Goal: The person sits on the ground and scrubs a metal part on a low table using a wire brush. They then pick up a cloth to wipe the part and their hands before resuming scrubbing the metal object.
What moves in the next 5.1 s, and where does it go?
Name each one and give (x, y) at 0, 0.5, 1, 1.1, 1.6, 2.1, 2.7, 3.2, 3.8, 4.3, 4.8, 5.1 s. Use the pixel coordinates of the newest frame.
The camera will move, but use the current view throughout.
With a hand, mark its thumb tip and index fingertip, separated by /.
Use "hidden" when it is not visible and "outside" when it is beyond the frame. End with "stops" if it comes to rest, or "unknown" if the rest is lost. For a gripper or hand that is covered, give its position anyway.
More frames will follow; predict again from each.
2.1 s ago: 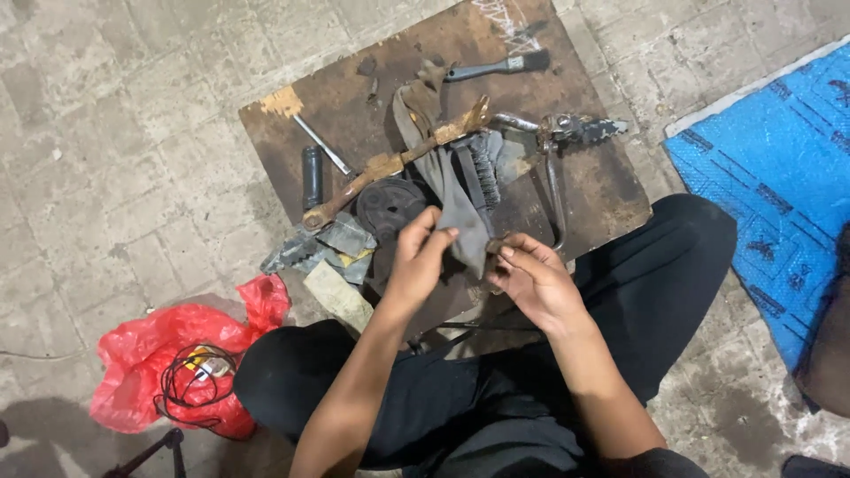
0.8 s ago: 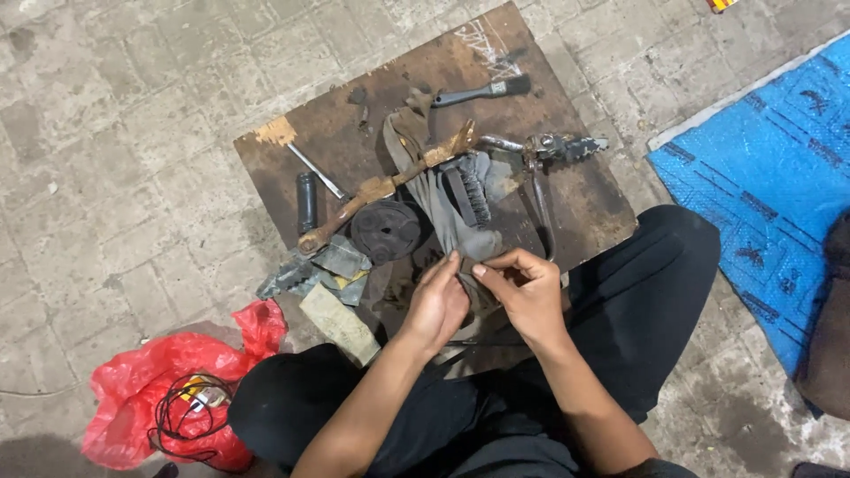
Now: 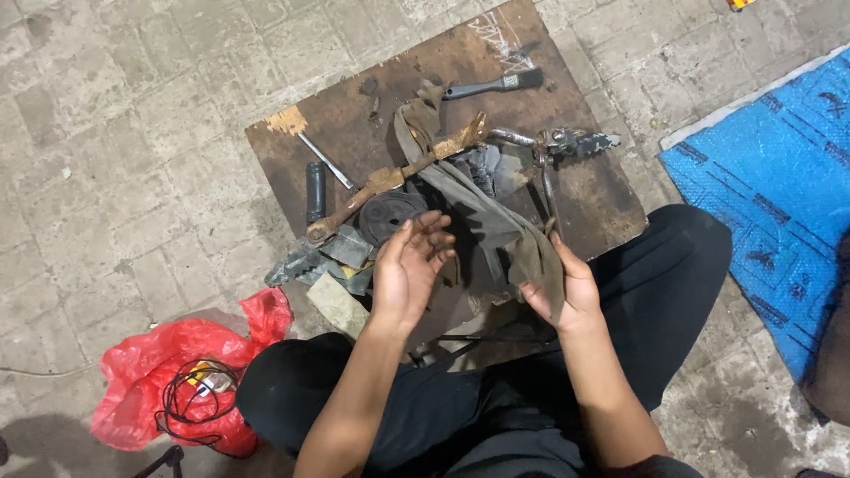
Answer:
grey cloth rag: (475, 206) (475, 205) (470, 202) (469, 202) (470, 201) (470, 202) (468, 202) (469, 202) (468, 203) (470, 203) (462, 199) (449, 207)
left hand: (410, 224)/(436, 213) (433, 233)/(439, 221) (441, 240)/(433, 236) (443, 241)/(433, 238) (450, 246)/(442, 237) (450, 252)/(444, 237) (450, 253)/(444, 245) (453, 256)/(443, 249) (456, 257)/(445, 229) (455, 251)/(446, 214) (446, 230)/(481, 245) (469, 247)/(479, 247)
right hand: (556, 233)/(540, 235) (562, 234)/(542, 236) (555, 237)/(535, 236) (555, 235)/(535, 235) (555, 236)/(534, 237) (554, 237)/(531, 237) (553, 240)/(531, 238) (549, 243)/(529, 239) (544, 241)/(530, 238) (544, 242)/(532, 237) (535, 245)/(528, 253) (489, 307)/(494, 301)

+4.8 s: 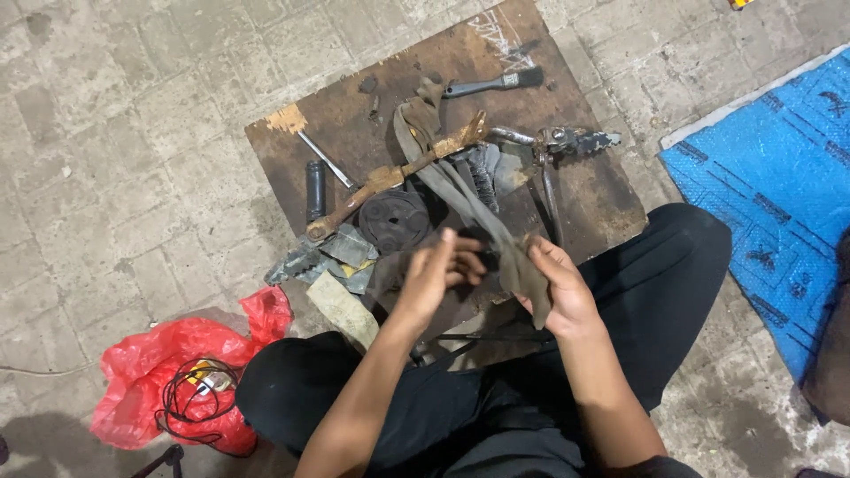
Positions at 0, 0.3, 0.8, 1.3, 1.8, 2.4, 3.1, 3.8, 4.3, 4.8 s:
grey cloth rag: (461, 199) (448, 207) (446, 213) (445, 214) (440, 206) (439, 199) (437, 203) (439, 200) stops
small brown piece of sandpaper: hidden hidden hidden hidden hidden hidden hidden (544, 258) (597, 308) (475, 258)
left hand: (445, 230)/(480, 245) (468, 247)/(478, 248) (445, 247)/(443, 284) (468, 267)/(476, 257) (463, 247)/(470, 255) (464, 254)/(469, 251) (462, 263)/(486, 263) (459, 247)/(484, 238) (466, 248)/(494, 238) (460, 256)/(486, 254)
right hand: (535, 246)/(527, 253) (488, 308)/(493, 302) (500, 290)/(503, 285) (541, 266)/(544, 266) (481, 255)/(485, 254) (530, 251)/(532, 250) (477, 259)/(481, 263) (552, 251)/(546, 260) (597, 294)/(581, 304) (481, 258)/(484, 265)

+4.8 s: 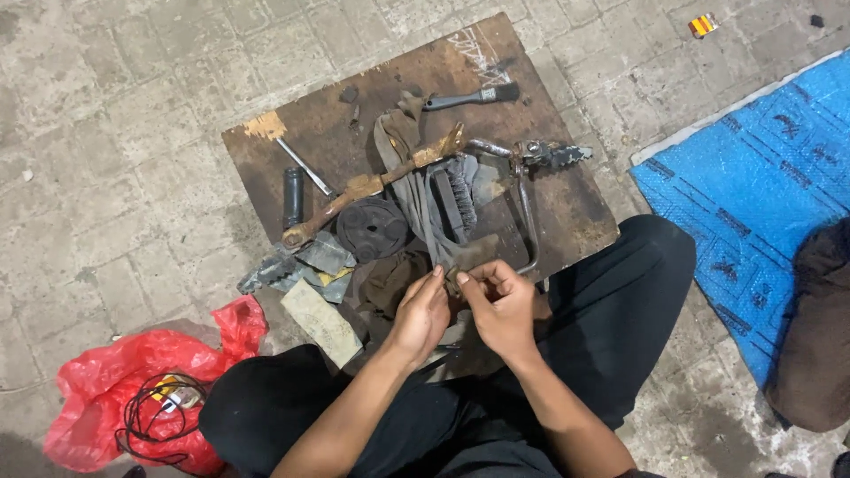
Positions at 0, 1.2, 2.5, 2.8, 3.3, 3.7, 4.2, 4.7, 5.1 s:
small brown piece of sandpaper: (454, 276) hidden (525, 275) (523, 281) (516, 279) (520, 271) (527, 262) (527, 263) (502, 283)
left hand: (440, 274)/(465, 272) (447, 277)/(467, 289) (500, 297)/(495, 272) (459, 322)/(449, 313) (495, 316)/(465, 319) (489, 304)/(474, 316) (498, 303)/(486, 309) (506, 308)/(494, 311) (507, 309)/(492, 312)
right hand: (460, 276)/(463, 283) (462, 307)/(474, 314) (532, 277)/(527, 266) (526, 278)/(521, 270) (520, 278)/(517, 271) (522, 272)/(516, 266) (534, 262)/(528, 256) (532, 265)/(532, 262) (508, 278)/(514, 276)

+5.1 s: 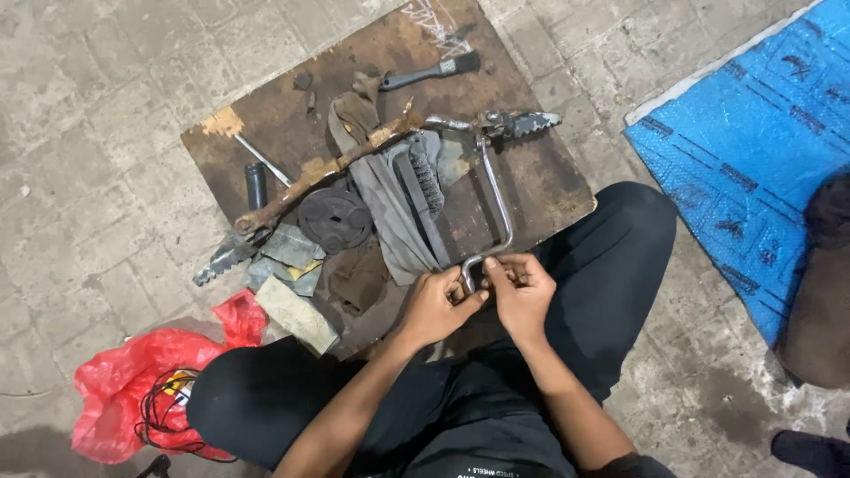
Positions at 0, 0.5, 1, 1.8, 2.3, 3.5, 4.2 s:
small brown piece of sandpaper: (483, 267) (477, 269) hidden hidden hidden (501, 247) hidden
right hand: (490, 262)/(496, 259) (485, 267)/(492, 267) (489, 262)/(496, 265) (482, 269)/(492, 274) (490, 261)/(497, 266) (502, 246)/(507, 253) (517, 242)/(522, 248)

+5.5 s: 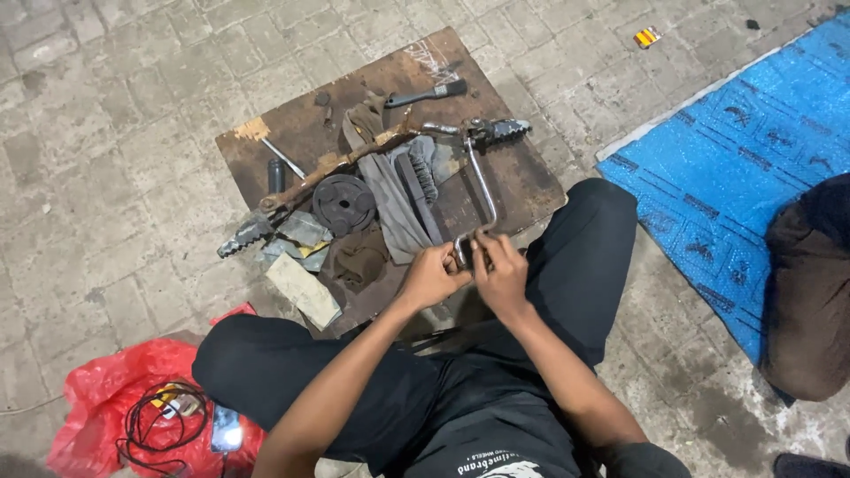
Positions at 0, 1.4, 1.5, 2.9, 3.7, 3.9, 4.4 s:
small brown piece of sandpaper: (475, 238) (484, 234) (485, 232) (495, 226) (486, 227) (479, 231) (492, 225)
right hand: (472, 241)/(472, 238) (488, 230)/(492, 232) (484, 232)/(488, 233) (501, 226)/(500, 224) (488, 229)/(489, 228) (476, 232)/(479, 231) (491, 227)/(493, 225)

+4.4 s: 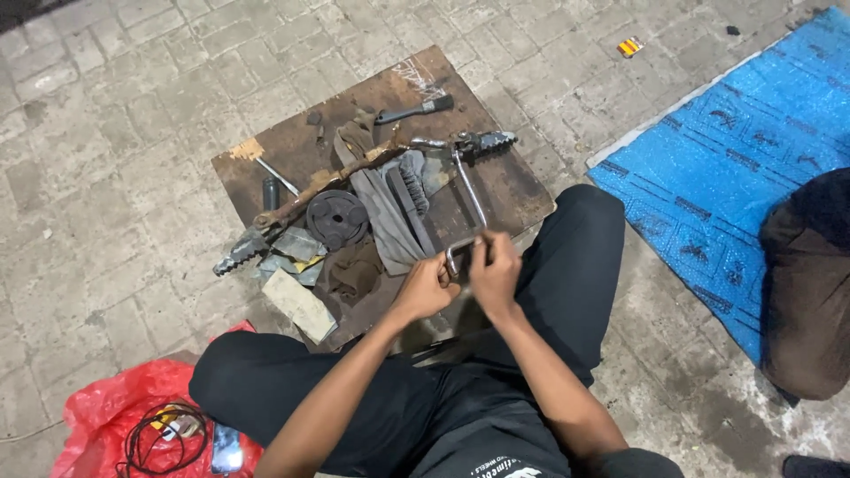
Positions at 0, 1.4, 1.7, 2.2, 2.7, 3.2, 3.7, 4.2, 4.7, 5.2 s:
left hand: (451, 289)/(452, 276) (451, 290)/(454, 277) (450, 289)/(454, 276) (448, 290)/(452, 273) (450, 290)/(453, 277) (448, 293)/(455, 270) (448, 291)/(453, 271) (450, 288)/(445, 285) (436, 288)/(425, 264) (413, 259)/(409, 257)
right hand: (479, 239)/(481, 236) (483, 240)/(487, 239) (479, 240)/(483, 240) (491, 237)/(490, 237) (492, 243)/(491, 240) (491, 246)/(490, 244) (474, 246)/(476, 247) (497, 240)/(499, 233) (491, 244)/(497, 248) (491, 240)/(491, 246)

